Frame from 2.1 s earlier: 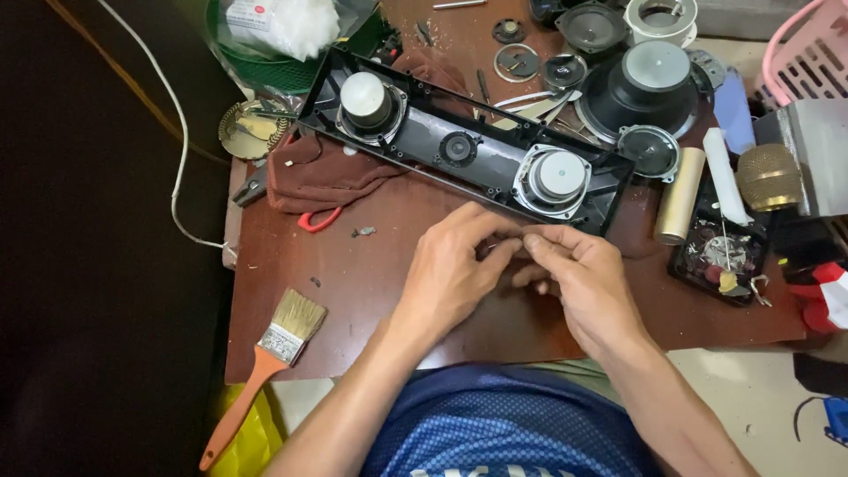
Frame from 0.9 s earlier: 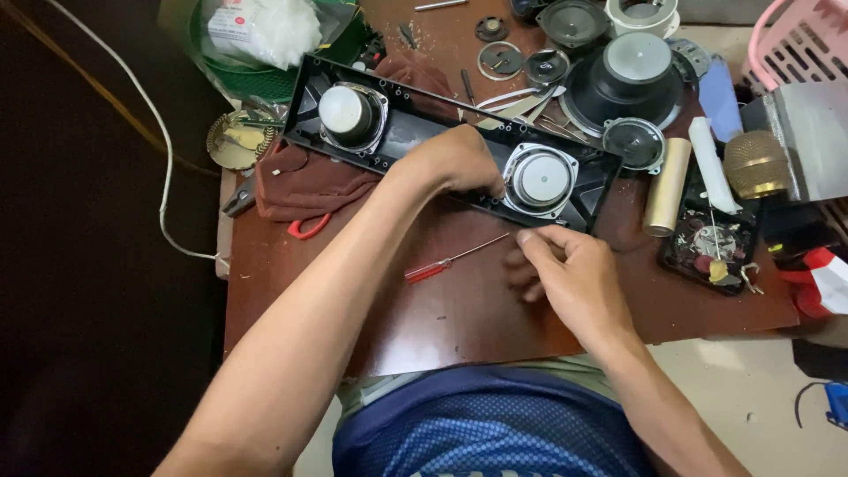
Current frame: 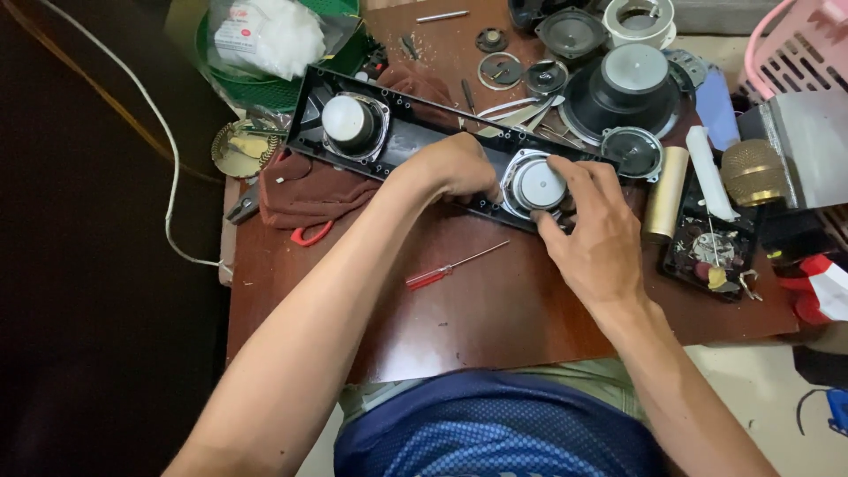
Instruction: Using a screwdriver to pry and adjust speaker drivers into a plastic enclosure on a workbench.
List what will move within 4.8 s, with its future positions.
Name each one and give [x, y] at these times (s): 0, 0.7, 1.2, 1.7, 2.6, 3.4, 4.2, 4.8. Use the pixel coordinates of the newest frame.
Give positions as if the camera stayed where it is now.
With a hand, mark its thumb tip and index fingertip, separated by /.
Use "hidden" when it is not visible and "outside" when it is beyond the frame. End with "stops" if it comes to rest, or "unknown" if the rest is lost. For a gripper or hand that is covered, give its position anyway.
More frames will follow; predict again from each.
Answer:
red-handled screwdriver: [452, 266] [452, 266] [452, 266] [452, 266] [452, 266] [449, 270] [508, 257] [510, 256]
left hand: [493, 199]/[487, 193] [495, 198]/[487, 191] [498, 190]/[487, 193] [504, 196]/[490, 186] [495, 199]/[488, 199] [444, 288]/[436, 283] [514, 250]/[521, 258] [510, 226]/[529, 238]

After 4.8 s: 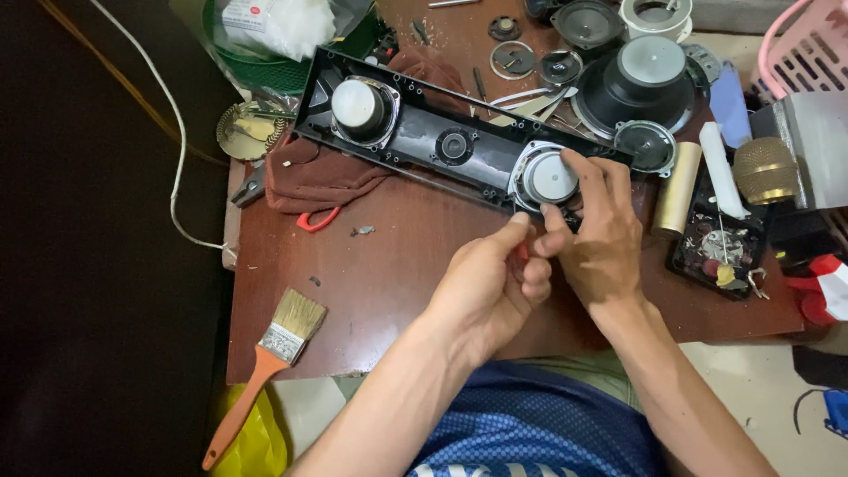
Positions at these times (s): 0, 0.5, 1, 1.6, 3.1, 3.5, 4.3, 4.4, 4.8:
red-handled screwdriver: [521, 248] [526, 234] [531, 248] [552, 230] [544, 217] [524, 222] [532, 219] [534, 217] [541, 211]
left hand: [523, 216]/[542, 229] [525, 199]/[531, 227] [534, 207]/[535, 230] [544, 193]/[564, 219] [536, 189]/[555, 220] [516, 209]/[538, 208] [518, 188]/[552, 215] [512, 197]/[544, 221] [526, 203]/[544, 209]
right hand: [548, 208]/[568, 153] [574, 200]/[591, 143] [559, 277]/[536, 244] [563, 244]/[565, 222] [551, 235]/[555, 216] [509, 246]/[543, 230] [520, 243]/[547, 227] [518, 235]/[556, 226] [548, 222]/[542, 195]

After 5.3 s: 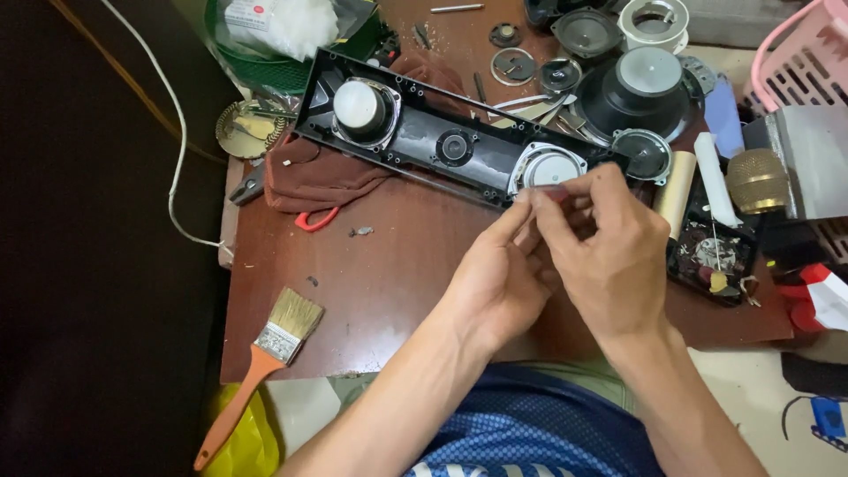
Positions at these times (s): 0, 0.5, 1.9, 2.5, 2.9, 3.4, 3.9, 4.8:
red-handled screwdriver: [546, 196] [525, 211] [481, 255] [484, 244] [486, 232] [490, 217] [495, 210] [479, 228]
left hand: [527, 191]/[563, 198] [515, 202]/[526, 210] [475, 244]/[495, 254] [478, 239]/[498, 250] [481, 238]/[497, 245] [481, 222]/[497, 244] [481, 251]/[487, 225] [468, 226]/[487, 246]
right hand: [536, 195]/[565, 197] [574, 185]/[619, 124] [550, 221]/[579, 154] [557, 221]/[585, 150] [546, 209]/[621, 152] [540, 201]/[624, 153] [539, 203]/[618, 155] [541, 205]/[628, 149]

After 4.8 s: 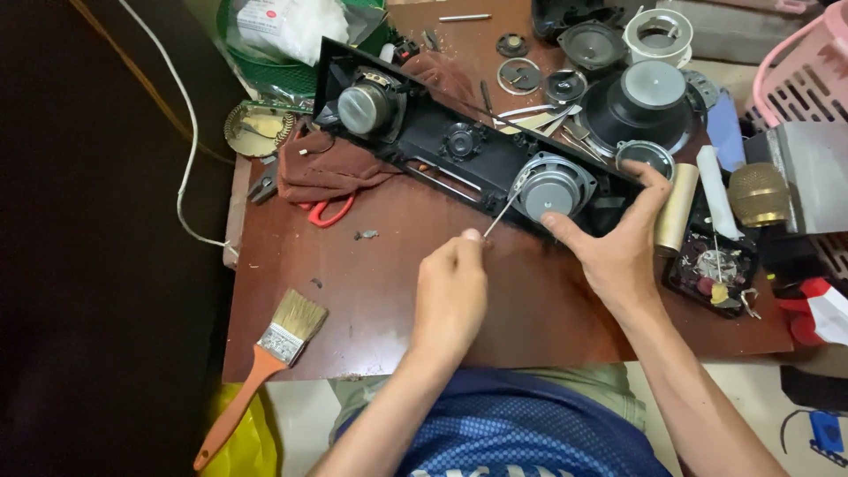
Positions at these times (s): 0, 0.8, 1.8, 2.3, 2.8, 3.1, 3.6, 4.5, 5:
red-handled screwdriver: [486, 233] [487, 242] [488, 239] [484, 245] [496, 216] [480, 218] [503, 214] [485, 218] [473, 214]
left hand: [476, 231]/[494, 252] [476, 253]/[483, 264] [478, 247]/[479, 255] [488, 257]/[475, 255] [475, 253]/[481, 227] [473, 216]/[468, 216] [498, 247]/[489, 250] [477, 218]/[461, 232] [461, 199]/[470, 220]
right hand: [547, 212]/[634, 160] [545, 215]/[613, 180] [548, 217]/[614, 183] stops

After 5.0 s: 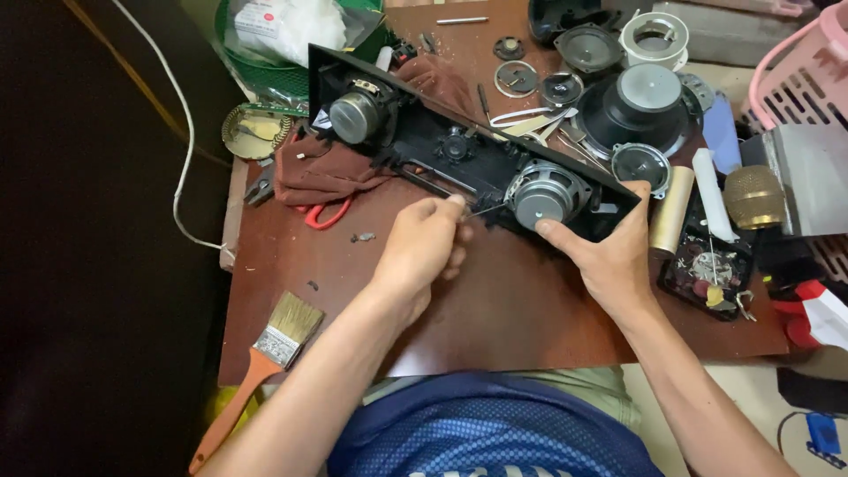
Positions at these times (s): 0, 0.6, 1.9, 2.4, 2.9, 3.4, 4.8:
red-handled screwdriver: [470, 216] [484, 212] [497, 210] [504, 207] [460, 225] [464, 226] [491, 220]
left hand: [459, 202]/[467, 223] [481, 199]/[457, 222] [488, 212]/[471, 219] [487, 239]/[480, 237] [455, 210]/[459, 235] [458, 218]/[463, 247] [479, 225]/[469, 251]

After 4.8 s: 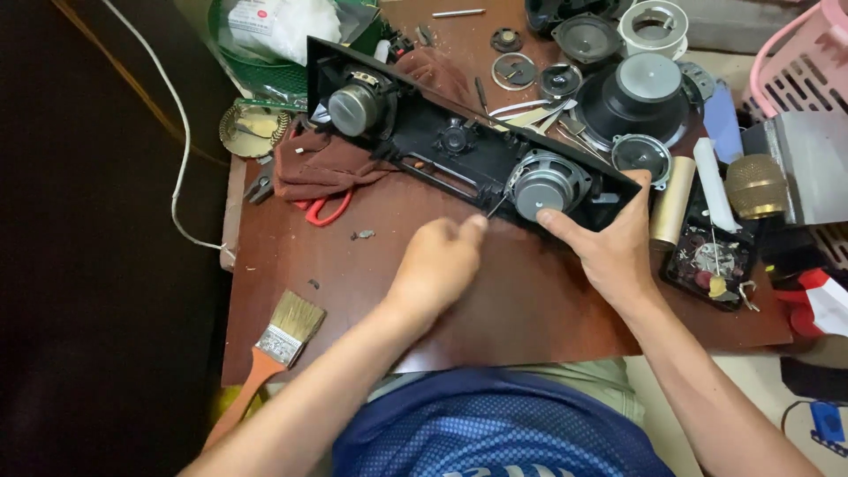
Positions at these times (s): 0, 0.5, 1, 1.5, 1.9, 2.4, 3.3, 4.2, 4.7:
red-handled screwdriver: [490, 215] [490, 204] [468, 222] [500, 206] [468, 219] [476, 213] [490, 204] [487, 216] [474, 219]
left hand: [479, 219]/[468, 246] [476, 211]/[452, 214] [459, 204]/[468, 223] [474, 247]/[476, 235] [462, 207]/[459, 222] [493, 237]/[492, 230] [487, 211]/[468, 229] [465, 236]/[454, 238] [471, 211]/[476, 227]

